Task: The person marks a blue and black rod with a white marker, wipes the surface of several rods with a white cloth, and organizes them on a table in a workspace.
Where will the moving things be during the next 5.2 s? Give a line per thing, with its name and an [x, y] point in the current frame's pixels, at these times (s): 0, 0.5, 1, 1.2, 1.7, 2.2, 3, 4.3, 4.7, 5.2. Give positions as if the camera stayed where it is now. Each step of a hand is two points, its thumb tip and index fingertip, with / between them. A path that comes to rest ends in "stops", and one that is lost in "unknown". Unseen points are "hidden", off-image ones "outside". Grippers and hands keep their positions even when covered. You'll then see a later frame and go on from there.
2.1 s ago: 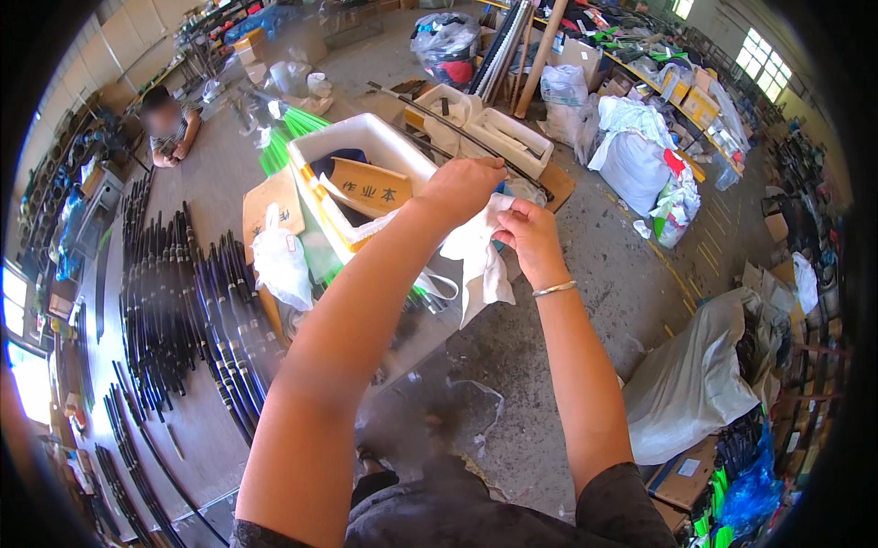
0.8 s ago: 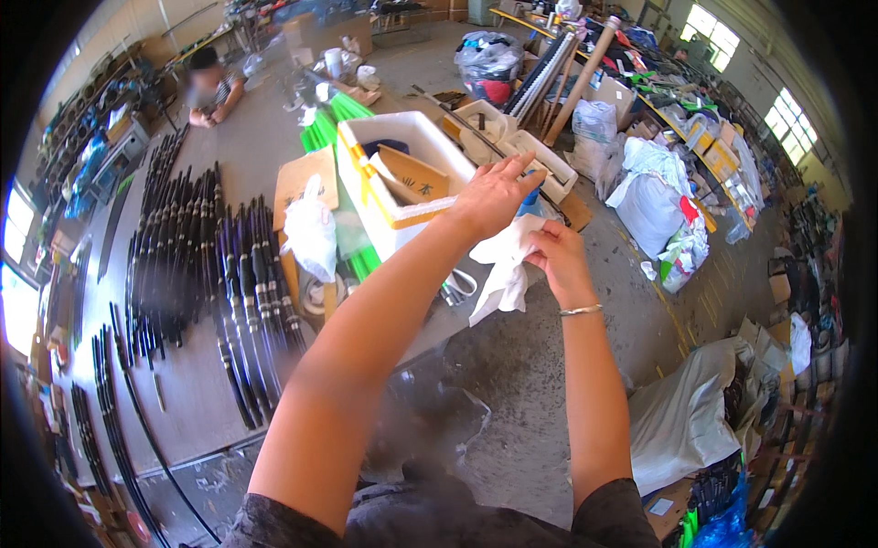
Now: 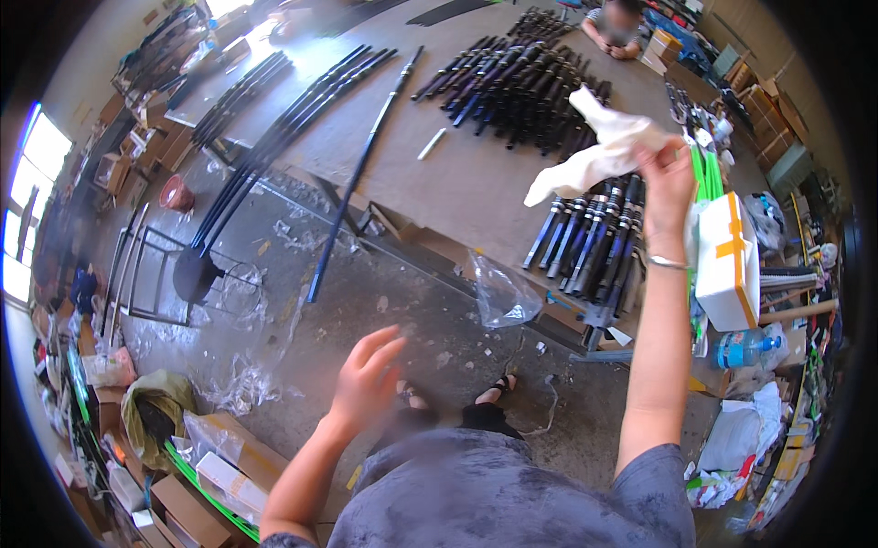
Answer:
white cloth: [604, 148] [500, 200] [532, 209] [546, 217] [494, 205] stops
blue and black rod: [274, 126] [274, 126] [274, 126] [274, 126] [274, 126] [274, 126] [230, 152] [287, 131] [305, 147] [299, 147]
blue and black rod: [283, 127] [283, 127] [283, 127] [283, 127] [283, 127] [283, 127] [221, 151] [254, 117] [272, 111] [272, 111]
blue and black rod: [292, 129] [292, 129] [292, 129] [292, 129] [292, 129] [292, 129] [213, 151] [270, 123] [294, 133] [294, 133]
blue and black rod: [302, 130] [302, 130] [302, 130] [302, 130] [302, 130] [302, 130] [231, 156] [306, 140] stops
left hand: [395, 371]/[402, 344] [284, 408]/[278, 387] [250, 345]/[247, 325] [231, 319]/[228, 300] [211, 323]/[209, 307] [174, 324]/[176, 311] [219, 240]/[228, 240] [245, 199]/[253, 202] [276, 129]/[284, 135] [306, 91]/[305, 104]
right hand: [634, 148]/[651, 143] [504, 207]/[516, 199] [537, 223]/[544, 221] [544, 227]/[553, 223] [491, 183]/[507, 171] [260, 314]/[267, 305] [215, 247]/[227, 243] [241, 203]/[252, 188] [258, 188]/[263, 180] [238, 173]/[239, 178]

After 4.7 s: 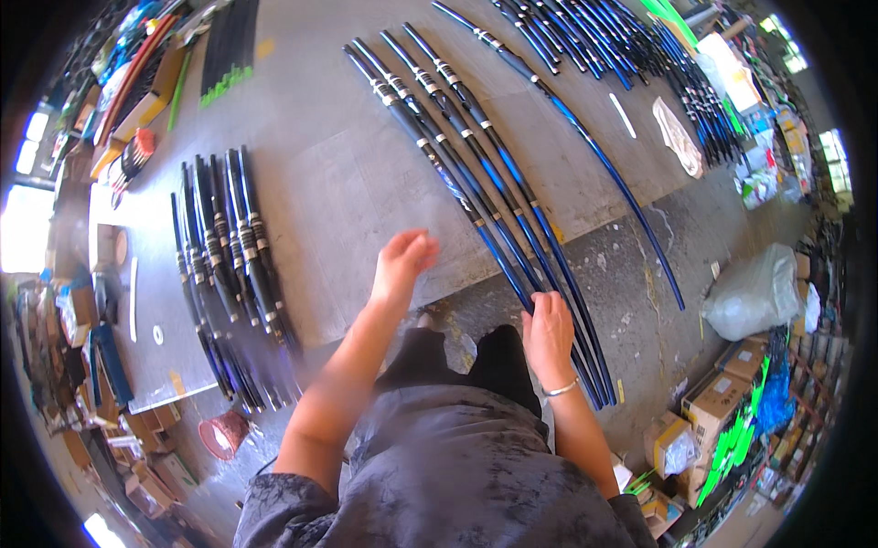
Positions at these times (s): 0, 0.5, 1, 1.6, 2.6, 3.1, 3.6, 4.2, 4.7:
blue and black rod: [473, 216] [462, 218] [448, 220] [442, 214] [428, 223] [479, 226] [583, 268] [740, 94] [554, 14]
left hand: [424, 236]/[429, 232] [416, 143]/[443, 161] [394, 149]/[429, 163] [377, 143]/[418, 145] [394, 137]/[401, 151] [428, 162]/[450, 175] [374, 126]/[390, 121] [459, 239]/[480, 237] [472, 287]/[497, 269]
right hand: [527, 314]/[536, 299] [522, 334]/[540, 334] [509, 343]/[527, 344] [536, 371]/[551, 368] [550, 435]/[561, 444] [549, 386]/[549, 412] [608, 323]/[621, 318] [669, 203]/[692, 156] [538, 106]/[526, 105]

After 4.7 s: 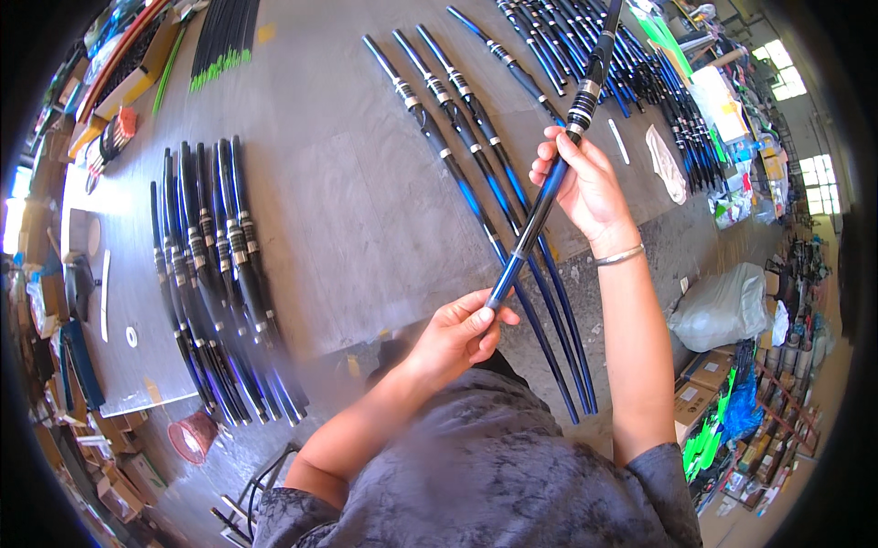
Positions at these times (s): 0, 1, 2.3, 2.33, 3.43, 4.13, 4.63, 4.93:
white cloth: [665, 164] [665, 164] [665, 164] [665, 164] [665, 164] [664, 168] [593, 249] [518, 261]
blue and black rod: [601, 55] [548, 59] [512, 56] [512, 56] [545, 38] [561, 46] [533, 19] [506, 16]
left hand: [488, 309]/[508, 290] [503, 336]/[505, 310] [477, 311]/[507, 319] [477, 311]/[507, 319] [522, 236]/[514, 216] [554, 250]/[537, 215] [516, 292]/[509, 228] [504, 308]/[497, 238]
right hand: [564, 137]/[551, 134] [530, 147]/[512, 143] [504, 145]/[487, 144] [503, 145]/[486, 144] [659, 188]/[657, 188] [689, 177]/[687, 179] [613, 220]/[619, 195] [533, 263]/[510, 240]

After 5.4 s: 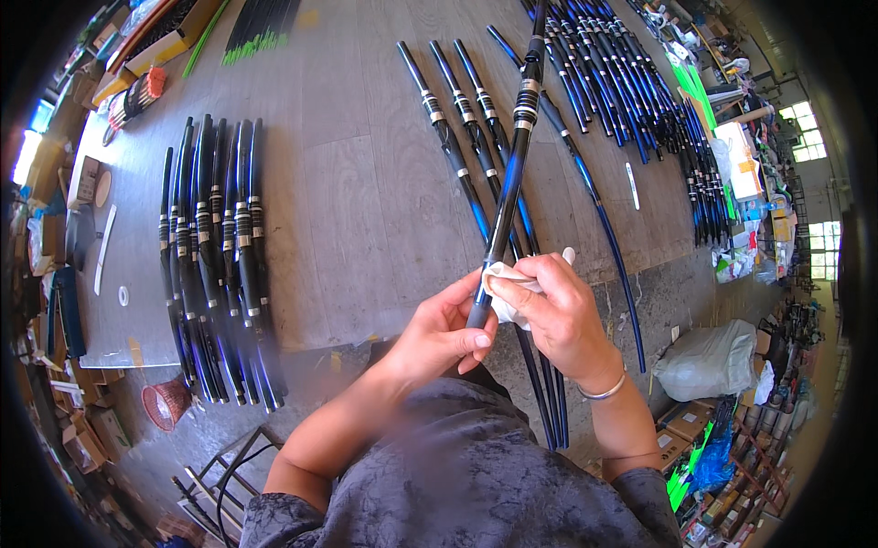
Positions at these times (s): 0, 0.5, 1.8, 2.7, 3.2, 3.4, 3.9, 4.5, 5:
white cloth: [506, 293] [519, 302] [552, 248] stops
blue and black rod: [535, 52] [558, 60] [652, 140] [697, 167] [697, 169] [702, 174] hidden hidden hidden
blue and black rod: [484, 233] [484, 233] [484, 233] [484, 233] [484, 233] [484, 233] [484, 233] [488, 267] [470, 250]
left hand: [494, 339]/[499, 272] [504, 344]/[511, 276] [559, 319]/[551, 273] [407, 233]/[399, 203] [402, 235]/[392, 206] [399, 237]/[392, 206] [419, 237]/[416, 204] [437, 221]/[427, 200] [399, 147]/[425, 168]
right hand: [515, 303]/[497, 278] [535, 300]/[518, 283] [596, 226]/[576, 218] [708, 221]/[710, 221] [705, 208]/[709, 205] [706, 214]/[712, 208] [663, 238]/[669, 227] [508, 327]/[523, 310] [528, 357]/[544, 351]

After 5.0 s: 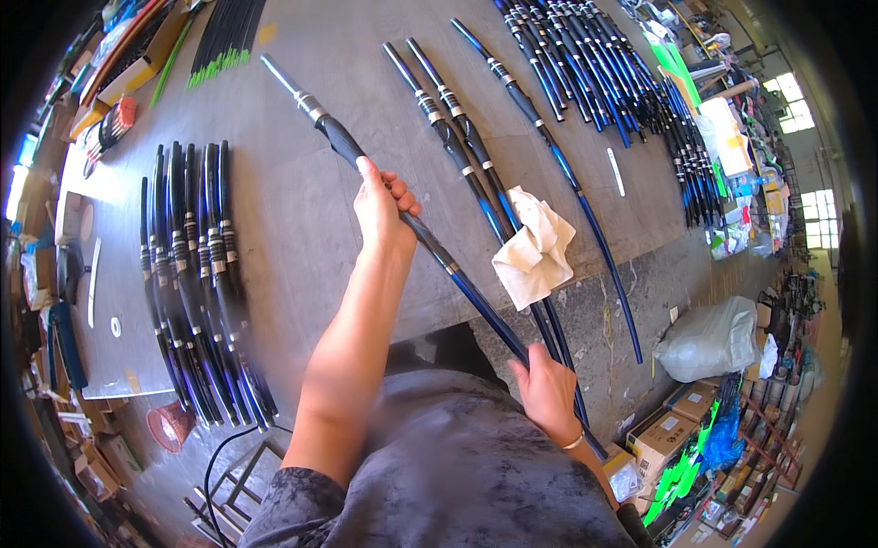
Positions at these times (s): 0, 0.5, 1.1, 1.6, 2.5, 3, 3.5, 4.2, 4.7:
blue and black rod: [442, 258] [450, 266] [450, 261] [442, 269] [419, 263] [403, 279] [467, 274] [603, 265] [670, 231]
left hand: [359, 158]/[389, 177] [363, 158]/[398, 174] [370, 156]/[392, 163] [370, 173]/[390, 177] [313, 165]/[331, 183] [298, 164]/[310, 185] [413, 194]/[432, 209] [329, 164]/[341, 161] [322, 189]/[350, 190]
right hand: [513, 363]/[530, 355] [524, 370]/[531, 394] [530, 367]/[515, 378] [520, 359]/[504, 349] [576, 398]/[595, 397] [552, 424]/[560, 442] [548, 374]/[536, 405] [642, 305]/[666, 295] [743, 261]/[761, 235]

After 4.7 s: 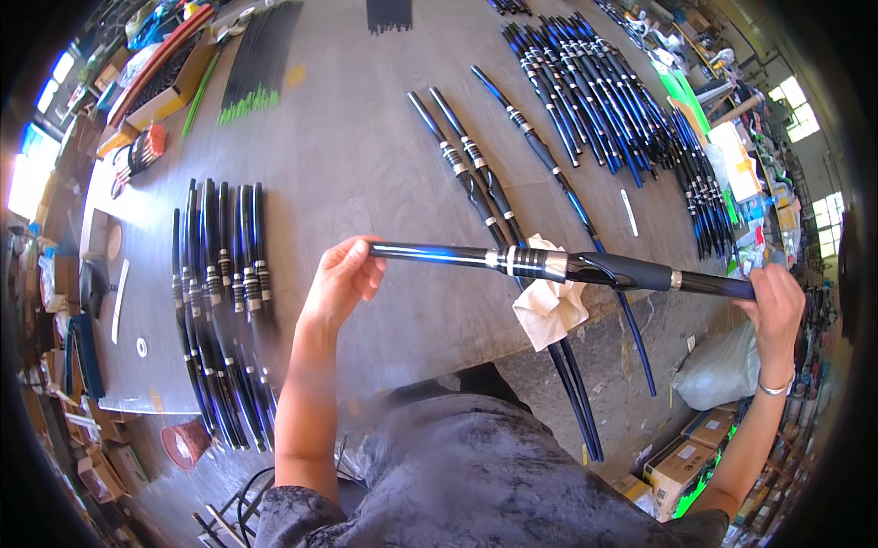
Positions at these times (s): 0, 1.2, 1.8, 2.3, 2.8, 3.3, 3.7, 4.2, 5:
white cloth: [549, 301] [549, 301] [549, 301] [549, 301] [551, 293] [558, 290] [560, 289] [515, 298] [483, 298]
blue and black rod: [672, 279] [608, 100] [573, 103] [518, 110] [501, 114] [504, 121] [441, 127] [380, 157] [369, 164]
left hand: [358, 240]/[383, 241] [510, 351]/[519, 332] [526, 373]/[529, 331] [519, 366]/[514, 324] [509, 355]/[496, 315] [512, 353]/[505, 315] [481, 341]/[471, 307] [443, 346]/[432, 317] [426, 355]/[432, 324]
right hand: [745, 296]/[760, 271] [591, 170]/[571, 160] [566, 175]/[544, 168] [552, 211]/[541, 207] [583, 279]/[583, 273] [585, 270]/[596, 274] [609, 258]/[601, 260] [571, 252]/[560, 255] [496, 324]/[501, 288]

